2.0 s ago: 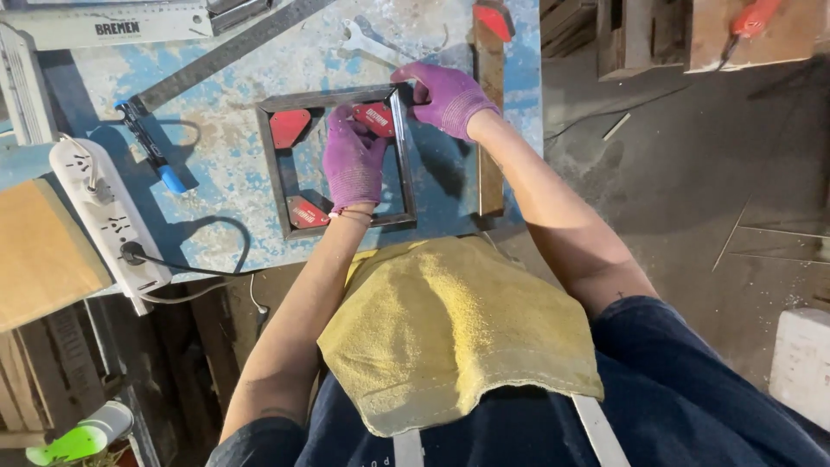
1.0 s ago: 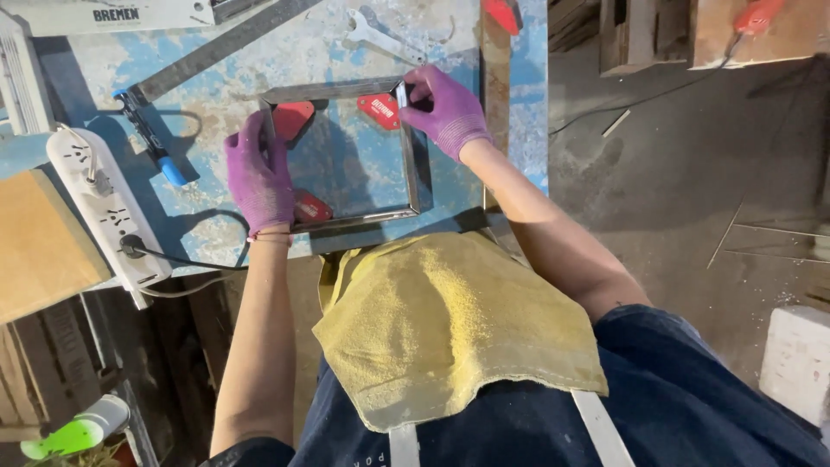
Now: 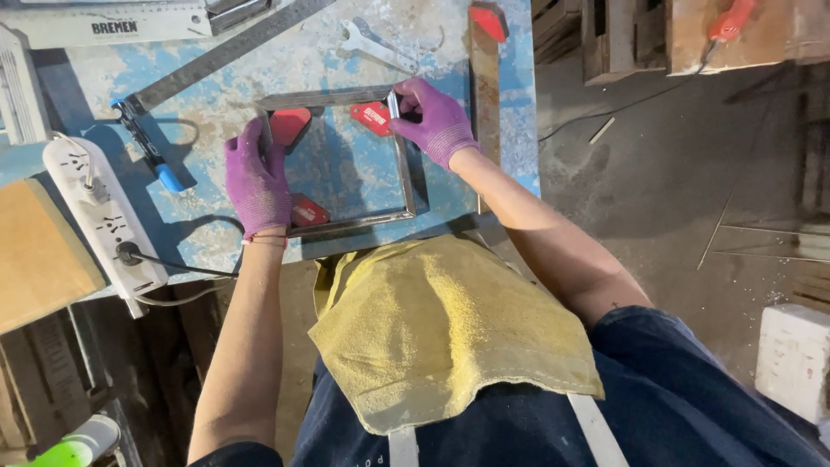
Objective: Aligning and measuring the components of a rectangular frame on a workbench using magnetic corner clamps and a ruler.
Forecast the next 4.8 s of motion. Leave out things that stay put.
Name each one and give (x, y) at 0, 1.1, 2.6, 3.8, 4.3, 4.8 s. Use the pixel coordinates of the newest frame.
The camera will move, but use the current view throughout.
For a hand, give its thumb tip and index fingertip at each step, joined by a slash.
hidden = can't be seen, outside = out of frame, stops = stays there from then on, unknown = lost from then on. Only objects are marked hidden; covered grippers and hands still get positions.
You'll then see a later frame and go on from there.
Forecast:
short mitred steel tube: (402, 153) (397, 153) (398, 162) (399, 171) (397, 156) (400, 155)
left hand: (273, 143)/(260, 122) (290, 140)/(257, 98) (301, 135)/(255, 102) stops
right hand: (390, 124)/(395, 93) (388, 137)/(396, 87) (354, 120)/(388, 98) (359, 127)/(385, 88) (361, 136)/(398, 86) (366, 134)/(394, 83)

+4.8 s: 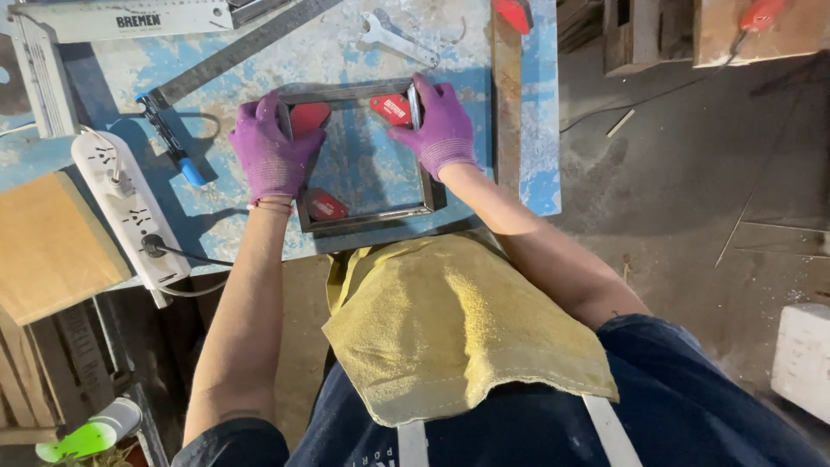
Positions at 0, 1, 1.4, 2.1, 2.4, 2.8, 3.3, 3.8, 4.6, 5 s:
red magnetic corner clamp with white label: (392, 109) (366, 123) (368, 121) (368, 129) (359, 158) (400, 207) (445, 262) (398, 188) (389, 138) (395, 138)
short mitred steel tube: (421, 153) (434, 155) (435, 146) (436, 127) (436, 127) (436, 127) (436, 127) (436, 127) (436, 127) (447, 158)
left hand: (322, 129)/(278, 93) (319, 137)/(272, 93) (315, 140)/(272, 95) (332, 112)/(305, 82) (365, 165)/(381, 181) (432, 237)/(436, 249) (441, 237)/(442, 264) (410, 187)/(393, 178) (278, 88)/(283, 83) (280, 87)/(284, 88)
right hand: (385, 130)/(414, 78) (408, 129)/(421, 109) (355, 136)/(391, 113) (368, 151)/(377, 118) (376, 206)/(396, 113) (400, 246)/(378, 166) (449, 235)/(405, 180) (451, 177)/(460, 144) (374, 161)/(383, 121) (398, 98)/(394, 90)

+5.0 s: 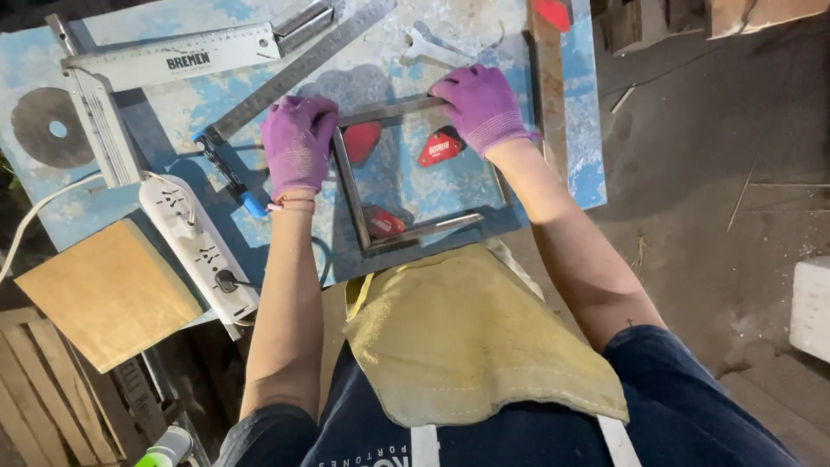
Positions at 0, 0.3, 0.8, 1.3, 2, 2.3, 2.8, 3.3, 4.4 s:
red magnetic corner clamp with white label: (441, 148) (441, 148) (434, 152) (434, 131) (435, 130) (435, 125) (438, 123) stops
short mitred steel tube: (493, 162) (494, 162) (478, 122) (478, 122) (478, 122) (478, 122) (478, 122) (478, 122) (462, 150)
rectangular steel tube frame: (389, 109) (388, 109) (411, 104) (412, 106) (410, 106) (410, 104) (412, 101) (418, 99) (405, 108)
left hand: (333, 112)/(336, 112) (329, 116)/(336, 115) (380, 151)/(368, 107) (380, 144)/(368, 109) (429, 99)/(431, 97) (429, 98)/(431, 93) (434, 96)/(433, 92) stops
right hand: (442, 108)/(436, 100) (445, 103)/(435, 95) (442, 168)/(428, 138) (423, 150)/(444, 122) (427, 138)/(451, 137) (429, 133)/(455, 134) (424, 136)/(464, 137) (421, 118)/(455, 124) (461, 146)/(464, 104)

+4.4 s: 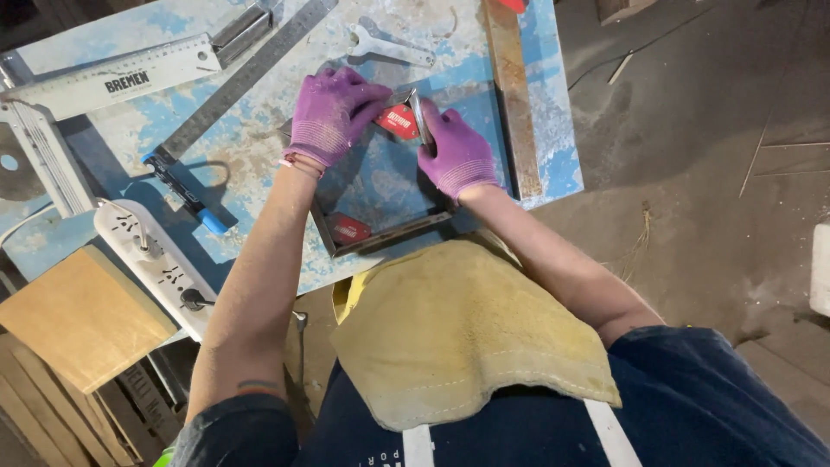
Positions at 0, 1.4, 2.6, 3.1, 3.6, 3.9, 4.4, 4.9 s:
left hand: (386, 102)/(386, 93) (370, 102)/(386, 90) (355, 269)/(319, 246) (345, 261)/(327, 251) (343, 261)/(326, 252) (345, 262)/(328, 252) (310, 236)/(303, 224) (281, 141)/(278, 126)
right hand: (420, 146)/(419, 101) (399, 142)/(416, 93) (460, 232)/(471, 211) (456, 217)/(471, 209) (451, 219)/(468, 211) (452, 217)/(470, 214) (450, 167)/(454, 154) (415, 118)/(419, 83)

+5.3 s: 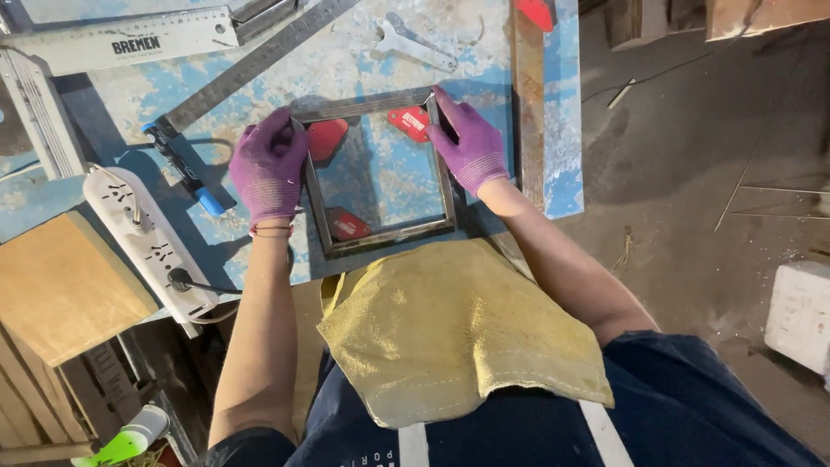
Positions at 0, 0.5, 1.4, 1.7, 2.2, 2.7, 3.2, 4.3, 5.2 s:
left hand: (298, 133)/(295, 117) (304, 129)/(292, 117) (299, 132)/(292, 117) (304, 134)/(288, 117) (302, 135)/(287, 119) (426, 95)/(424, 96) (422, 92)/(426, 94) (415, 238)/(405, 235) (411, 233)/(409, 227)
right hand: (428, 123)/(434, 87) (428, 124)/(434, 89) (424, 125)/(443, 81) (413, 147)/(433, 94) (424, 156)/(432, 99) (426, 156)/(437, 101) (426, 155)/(437, 100) (414, 149)/(433, 90) (422, 148)/(435, 93)

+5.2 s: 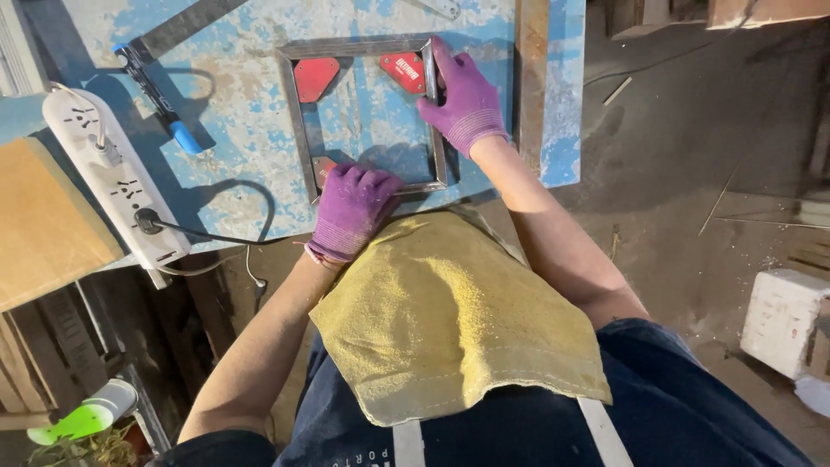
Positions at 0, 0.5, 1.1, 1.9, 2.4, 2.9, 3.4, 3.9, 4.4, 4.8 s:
left hand: (401, 190)/(400, 183) (400, 192)/(400, 184) (403, 192)/(401, 180) (326, 209)/(304, 198) (324, 207)/(307, 192) (335, 209)/(325, 190) stops
right hand: (417, 99)/(434, 41) (421, 102)/(434, 40) (418, 97)/(435, 42) (449, 198)/(468, 196) (449, 200)/(467, 195) (442, 202)/(440, 163) (434, 197)/(433, 168) (443, 190)/(438, 167) (441, 190)/(433, 167) (442, 188)/(430, 159)

